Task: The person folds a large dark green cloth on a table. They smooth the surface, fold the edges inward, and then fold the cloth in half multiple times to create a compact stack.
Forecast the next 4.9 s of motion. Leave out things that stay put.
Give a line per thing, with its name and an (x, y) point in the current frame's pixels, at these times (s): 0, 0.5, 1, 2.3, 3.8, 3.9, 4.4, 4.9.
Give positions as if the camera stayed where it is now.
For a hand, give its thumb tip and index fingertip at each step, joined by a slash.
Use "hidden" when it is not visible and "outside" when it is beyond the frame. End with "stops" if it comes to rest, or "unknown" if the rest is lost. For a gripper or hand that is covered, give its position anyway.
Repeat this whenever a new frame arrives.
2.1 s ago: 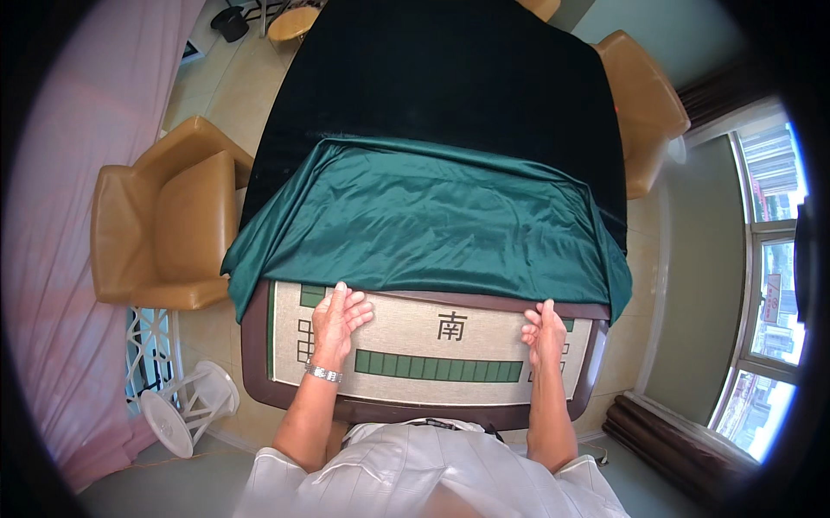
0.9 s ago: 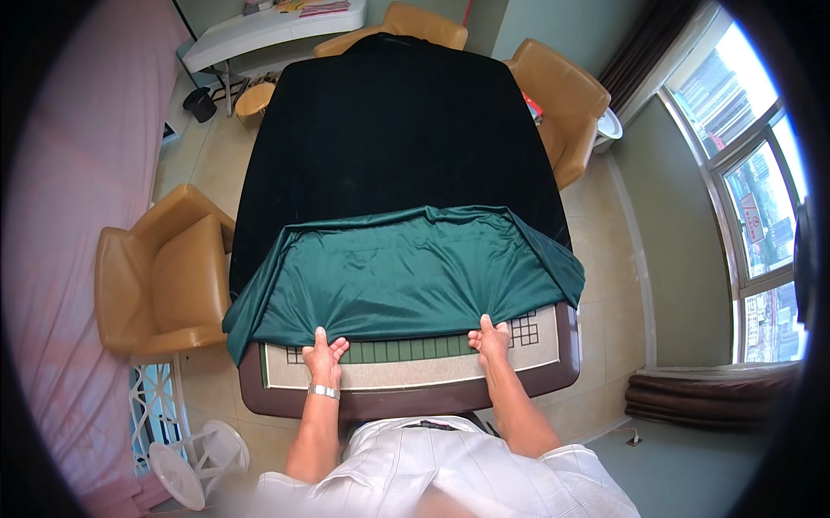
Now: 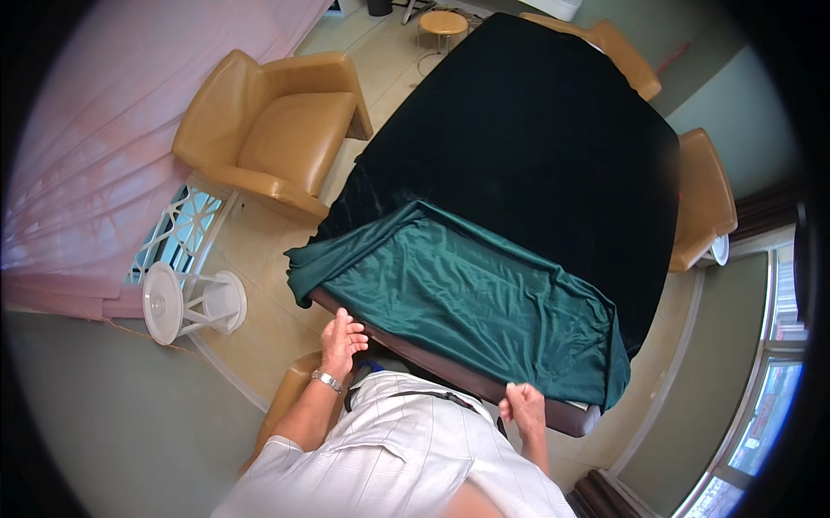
large dark green cloth: (503, 201) (503, 201) (488, 198) (499, 179) (497, 181) (503, 186) (489, 176) (495, 172)
left hand: (341, 310)/(351, 320) (304, 306)/(317, 316) (260, 254)/(267, 264) (323, 265)/(332, 279) (309, 265)/(326, 276) (315, 264)/(331, 276) (303, 266)/(306, 288) (310, 269)/(311, 291)
right hand: (508, 381)/(507, 395) (442, 233)/(450, 216) (459, 217)/(460, 213) (386, 180)/(399, 175) (387, 166)/(393, 164) (386, 166)/(393, 164) (379, 162)/(386, 161) (395, 184)/(400, 169)

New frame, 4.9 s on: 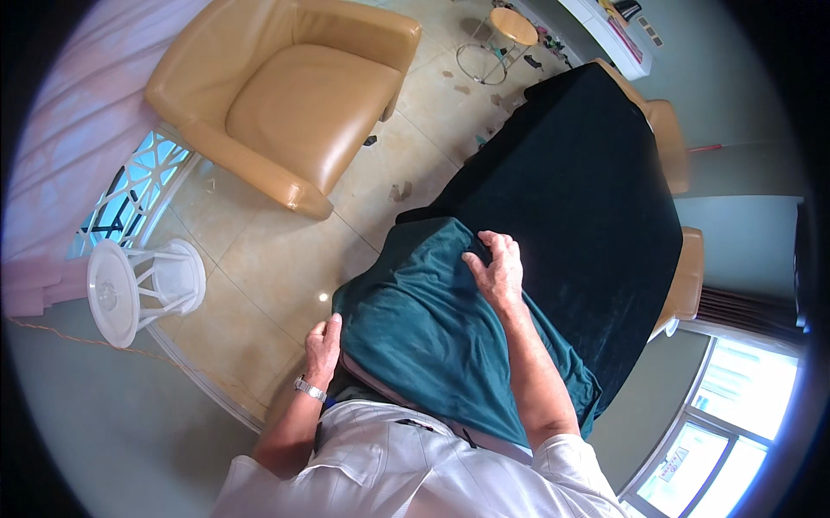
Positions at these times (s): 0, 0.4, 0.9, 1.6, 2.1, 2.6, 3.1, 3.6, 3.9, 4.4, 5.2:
large dark green cloth: (545, 240) (536, 250) (544, 244) (567, 284) (597, 311) (605, 332) (617, 354) (617, 338) (589, 307) (600, 315) (597, 322)
left hand: (333, 315)/(331, 340) (324, 320)/(326, 341) (321, 322)/(318, 329) (390, 325)/(388, 285) (527, 360)/(537, 353) (580, 397)/(566, 398) (592, 389)/(575, 398) (599, 376)/(585, 370) (554, 420)/(555, 416) (523, 437)/(528, 431) (520, 441)/(523, 439)
right hand: (473, 252)/(484, 237) (484, 239)/(485, 242) (488, 237)/(492, 236) (459, 384)/(475, 367) (560, 410)/(575, 408) (565, 436)/(573, 433) (585, 436)/(591, 432) (609, 391)/(609, 389) (604, 391)/(607, 388) (598, 370)/(600, 370) (598, 396)/(595, 396)

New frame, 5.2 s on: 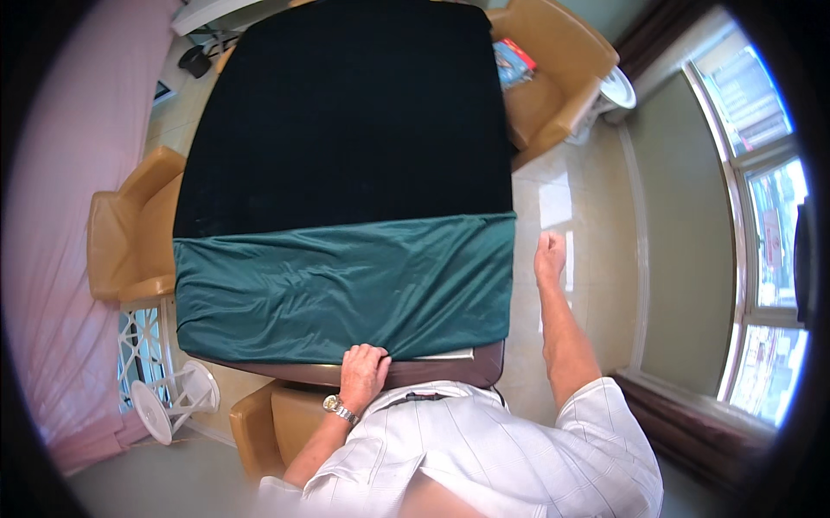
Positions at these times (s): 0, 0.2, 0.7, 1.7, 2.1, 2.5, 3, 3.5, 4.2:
large dark green cloth: (348, 179) (350, 187) (363, 175) (371, 176) (408, 179) (373, 192) (358, 181) (356, 182) (367, 197)
left hand: (387, 361)/(384, 357) (393, 364)/(392, 357) (425, 365)/(432, 341) (448, 368)/(447, 363) (475, 339)/(479, 329) (469, 343)/(474, 338) (463, 352)/(471, 349) (471, 351)/(477, 344) (502, 322)/(491, 317)
right hand: (535, 237)/(538, 240) (514, 304)/(507, 315) (518, 298)/(525, 296) (533, 325)/(538, 318) (538, 332)/(539, 324) (544, 314)/(541, 302) (465, 249)/(465, 238) (468, 246)/(468, 241) (480, 234)/(469, 236)

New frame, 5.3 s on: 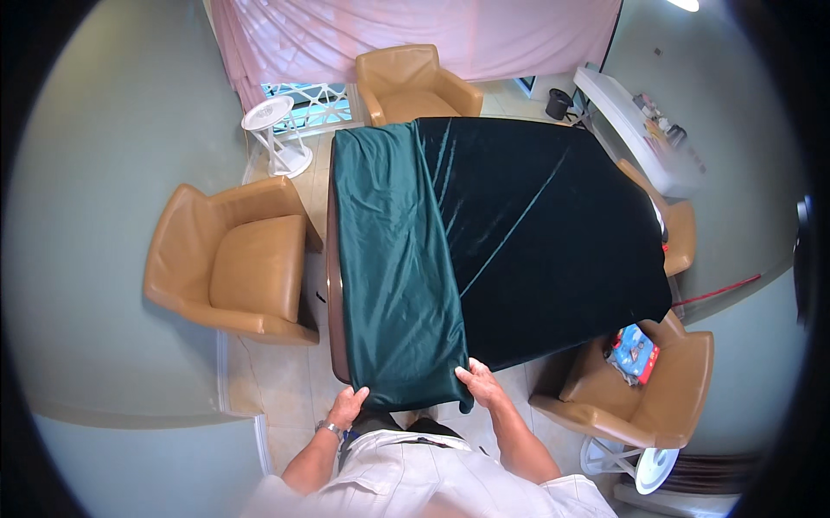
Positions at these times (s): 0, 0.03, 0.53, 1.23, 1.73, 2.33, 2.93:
large dark green cloth: (486, 246) (487, 246) (478, 243) (473, 241) (458, 215) (456, 191) (463, 218)
left hand: (367, 388)/(362, 400) (367, 390)/(362, 400) (359, 399)/(356, 401) (296, 322)/(300, 325) (305, 240)/(309, 243) (342, 143)/(344, 159) (344, 140)/(347, 151)
right hand: (456, 370)/(453, 373) (457, 371)/(455, 373) (460, 378)/(459, 380) (475, 393)/(489, 389) (383, 319)/(395, 310) (379, 291)/(388, 290) (378, 145)/(382, 142)

